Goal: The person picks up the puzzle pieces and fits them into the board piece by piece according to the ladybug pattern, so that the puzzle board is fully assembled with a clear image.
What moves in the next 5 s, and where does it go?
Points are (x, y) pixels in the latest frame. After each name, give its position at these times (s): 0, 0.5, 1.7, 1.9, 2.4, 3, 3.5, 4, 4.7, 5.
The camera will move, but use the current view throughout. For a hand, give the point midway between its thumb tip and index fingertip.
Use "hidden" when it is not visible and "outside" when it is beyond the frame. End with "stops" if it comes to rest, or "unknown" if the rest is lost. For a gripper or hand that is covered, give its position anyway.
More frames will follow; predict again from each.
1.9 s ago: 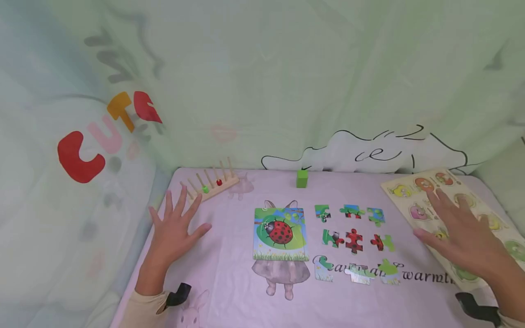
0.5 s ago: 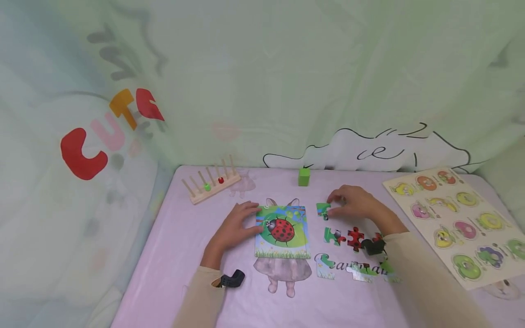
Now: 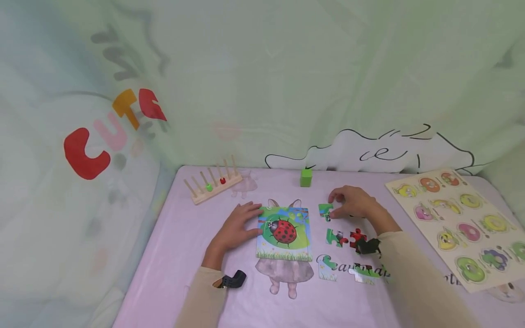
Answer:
green corner jigsaw piece: (326, 211) (327, 211) (318, 203) (312, 204) (293, 210) (274, 215) (271, 215) stops
right hand: (341, 209) (342, 210) (335, 200) (329, 201) (310, 205) (295, 209) (291, 210) stops

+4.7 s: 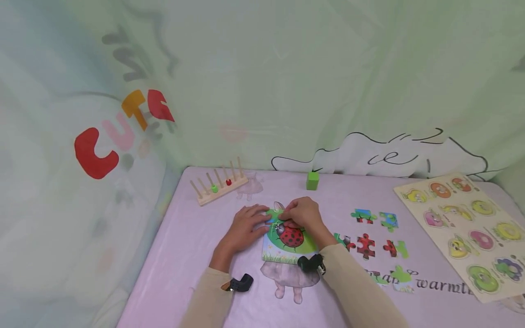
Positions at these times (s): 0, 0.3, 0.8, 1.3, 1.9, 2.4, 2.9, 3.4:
right hand: (295, 216) (295, 216) (293, 220) (294, 221) (295, 217) (296, 216) (297, 216) (305, 211)

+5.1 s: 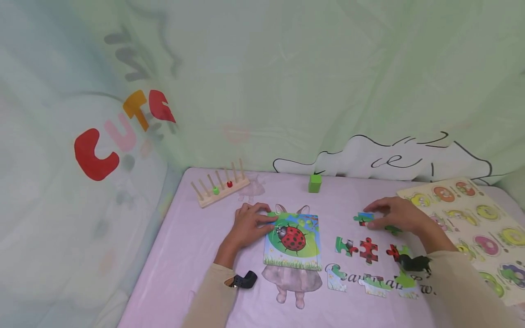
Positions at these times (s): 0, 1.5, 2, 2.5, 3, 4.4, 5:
blue and red edge jigsaw piece: (366, 219) (368, 219) (358, 214) (334, 211) (313, 214) (295, 220) (293, 221)
right hand: (376, 218) (382, 217) (369, 211) (348, 208) (331, 210) (314, 220) (313, 222)

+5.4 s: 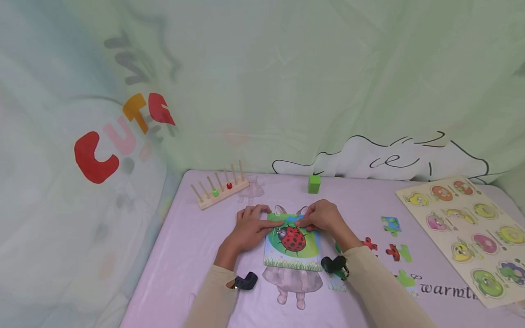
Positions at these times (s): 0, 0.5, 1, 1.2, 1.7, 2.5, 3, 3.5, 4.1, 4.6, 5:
left hand: (290, 224) (294, 226) (297, 227) (297, 227) (296, 227) (297, 230) (297, 232) (299, 230) stops
right hand: (313, 222) (314, 222) (314, 223) (313, 220) (308, 221) (311, 223) (311, 222) (327, 221) (373, 220) (394, 221) (396, 223)

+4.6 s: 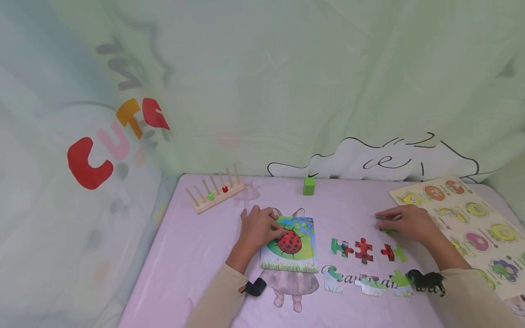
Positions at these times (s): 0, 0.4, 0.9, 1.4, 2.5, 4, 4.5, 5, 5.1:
blue and green corner jigsaw piece: (388, 224) (385, 222) (385, 221) (375, 221) (328, 223) (304, 226) stops
right hand: (388, 221) (390, 223) (388, 223) (377, 216) (333, 220) (318, 224) (320, 226) stops

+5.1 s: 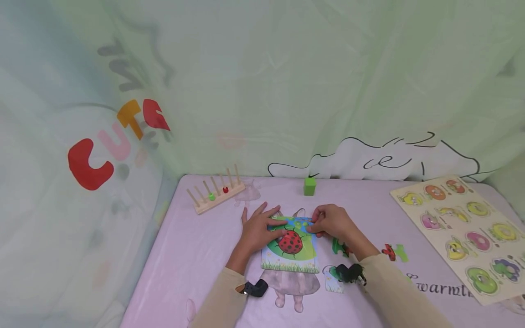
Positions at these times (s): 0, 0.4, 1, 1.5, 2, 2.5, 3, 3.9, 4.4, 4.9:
right hand: (322, 226) (323, 226) (320, 226) (318, 228) (319, 228) (320, 230) (320, 230) (336, 234) (349, 247) (350, 247)

